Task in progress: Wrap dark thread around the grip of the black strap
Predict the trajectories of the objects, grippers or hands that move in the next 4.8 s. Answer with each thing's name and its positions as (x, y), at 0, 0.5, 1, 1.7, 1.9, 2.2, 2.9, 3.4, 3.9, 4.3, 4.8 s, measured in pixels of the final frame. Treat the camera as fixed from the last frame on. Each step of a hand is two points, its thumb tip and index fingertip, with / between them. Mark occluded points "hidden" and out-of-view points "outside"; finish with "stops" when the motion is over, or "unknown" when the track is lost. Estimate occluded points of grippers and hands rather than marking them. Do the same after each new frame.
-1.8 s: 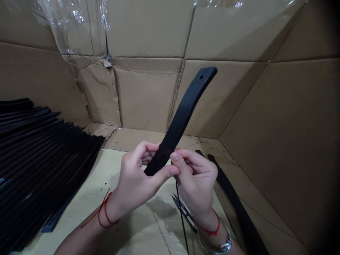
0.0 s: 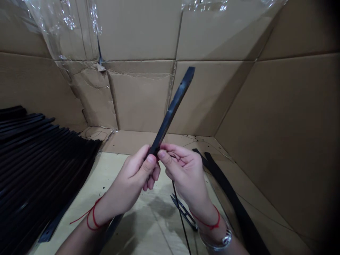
curved black strap: (152, 152) (161, 153) (158, 158) (154, 161) (156, 158) (154, 154) (157, 161) (158, 165) (152, 154) (156, 161) (155, 163)
dark thread: (176, 197) (186, 199) (178, 200) (174, 200) (179, 198) (179, 199) (178, 198) (172, 200) (171, 208) (179, 198) (177, 199)
left hand: (156, 153)/(163, 157) (160, 151)/(166, 172) (153, 153)/(157, 180) (149, 149)/(152, 186) (155, 148)/(166, 179) (156, 150)/(153, 172) (153, 150)/(160, 181) (151, 153)/(160, 184) (151, 150)/(158, 171) (150, 150)/(164, 179) (151, 157)/(158, 184)
right hand: (157, 151)/(155, 146) (167, 148)/(169, 149) (161, 152)/(153, 150) (160, 155)/(148, 149) (160, 151)/(154, 144) (159, 150)/(157, 151) (163, 153)/(165, 157) (159, 156)/(148, 153) (157, 153)/(157, 158) (159, 156)/(153, 151) (151, 167)/(147, 152)

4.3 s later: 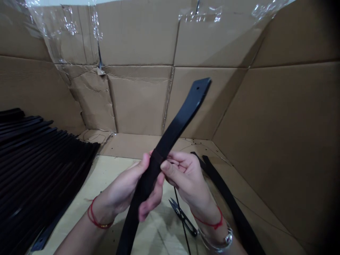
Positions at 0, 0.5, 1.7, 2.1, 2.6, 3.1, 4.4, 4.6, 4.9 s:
curved black strap: (155, 164) (154, 167) (152, 165) (150, 163) (149, 156) (154, 167) (154, 170) (150, 163) (150, 169)
left hand: (149, 153)/(163, 182) (150, 160)/(157, 188) (147, 151)/(162, 180) (146, 150)/(154, 173) (152, 156)/(156, 173) (149, 153)/(163, 195) (149, 156)/(158, 192) (156, 160)/(159, 164) (166, 183)/(167, 181)
right hand: (158, 160)/(152, 155) (151, 171)/(146, 156) (161, 156)/(162, 159) (157, 155)/(152, 154) (152, 156)/(154, 161) (157, 162)/(146, 153) (157, 167)/(147, 164) (157, 159)/(156, 156) (153, 171)/(147, 158)

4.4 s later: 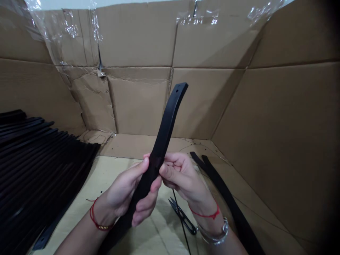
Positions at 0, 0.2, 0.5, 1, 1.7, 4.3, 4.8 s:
curved black strap: (153, 169) (149, 162) (149, 168) (151, 158) (154, 162) (116, 166) (145, 165)
dark thread: (175, 201) (177, 201) (174, 202) (173, 201) (189, 237) outside (143, 249)
left hand: (148, 156)/(157, 190) (155, 159)/(158, 164) (164, 181)/(165, 179) (151, 156)/(154, 172) (149, 155)/(154, 183) (106, 147)/(117, 192) (137, 156)/(146, 183)
right hand: (156, 166)/(146, 163) (156, 158)/(155, 156) (152, 169)/(146, 157) (154, 156)/(149, 159) (157, 163)/(157, 184) unknown

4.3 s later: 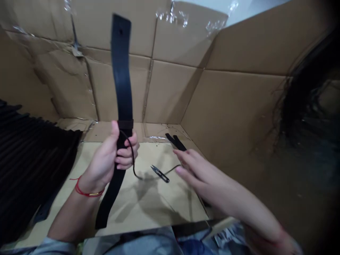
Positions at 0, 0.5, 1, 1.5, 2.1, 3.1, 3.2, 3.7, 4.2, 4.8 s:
curved black strap: (125, 129) (140, 133) (140, 136) (142, 138) (140, 136) (139, 133) (141, 134) (147, 132) (152, 135) (145, 133)
dark thread: (139, 178) (146, 171) (163, 160) (164, 162) (158, 159) (157, 159) (158, 159) (162, 156) (164, 160) (160, 158)
left hand: (117, 117)/(128, 145) (135, 126)/(140, 145) (134, 127)/(143, 148) (134, 129)/(147, 154) (135, 127)/(145, 145) (135, 126)/(145, 144) (137, 127)/(144, 148) (150, 131)/(148, 146) (147, 134)/(150, 158) (136, 129)/(145, 153)

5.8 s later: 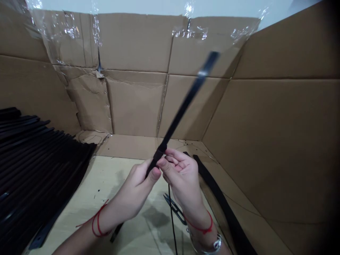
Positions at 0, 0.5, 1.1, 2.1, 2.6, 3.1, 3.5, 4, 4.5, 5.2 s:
curved black strap: (158, 156) (156, 162) (154, 161) (156, 165) (153, 159) (156, 158) (157, 163) (159, 156) (163, 158) (156, 161)
dark thread: (171, 202) (174, 204) (172, 202) (170, 205) (170, 203) (174, 198) (168, 207) (173, 195) (173, 198) (168, 200)
left hand: (163, 164)/(159, 174) (149, 156)/(156, 190) (150, 153)/(158, 177) (146, 155)/(155, 189) (150, 157)/(154, 178) (155, 155)/(162, 179) (149, 158)/(142, 195) (157, 156)/(158, 183) (153, 156)/(164, 186) (148, 158)/(151, 193)
right hand: (155, 157)/(158, 149) (162, 156)/(162, 165) (160, 153)/(160, 161) (157, 167)/(148, 159) (161, 154)/(156, 157) (162, 154)/(156, 149) (161, 163)/(150, 159) (162, 150)/(159, 157) (166, 158)/(153, 156) (162, 163)/(151, 166)

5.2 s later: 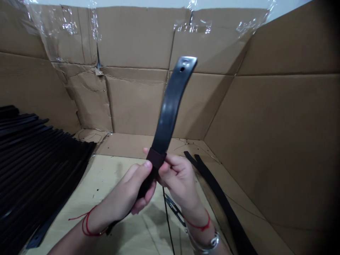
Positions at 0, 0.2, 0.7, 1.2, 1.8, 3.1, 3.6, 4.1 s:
curved black strap: (154, 162) (159, 160) (153, 157) (161, 151) (157, 151) (149, 155) (150, 156) (153, 150)
dark thread: (166, 205) (170, 203) (167, 199) (173, 198) (182, 222) (178, 211) (175, 199) (176, 198)
left hand: (146, 159)/(149, 195) (156, 164)/(158, 188) (153, 161)/(156, 178) (161, 160)/(159, 173) (150, 154)/(157, 177) (146, 149)/(145, 175) (147, 152)/(152, 171) (155, 156)/(153, 167)
right hand: (160, 164)/(148, 167) (161, 161)/(154, 153) (161, 152)/(157, 157) (158, 154)/(154, 144) (156, 153)/(153, 161) (149, 154)/(144, 159) (154, 155)/(148, 159) (154, 149)/(149, 147)

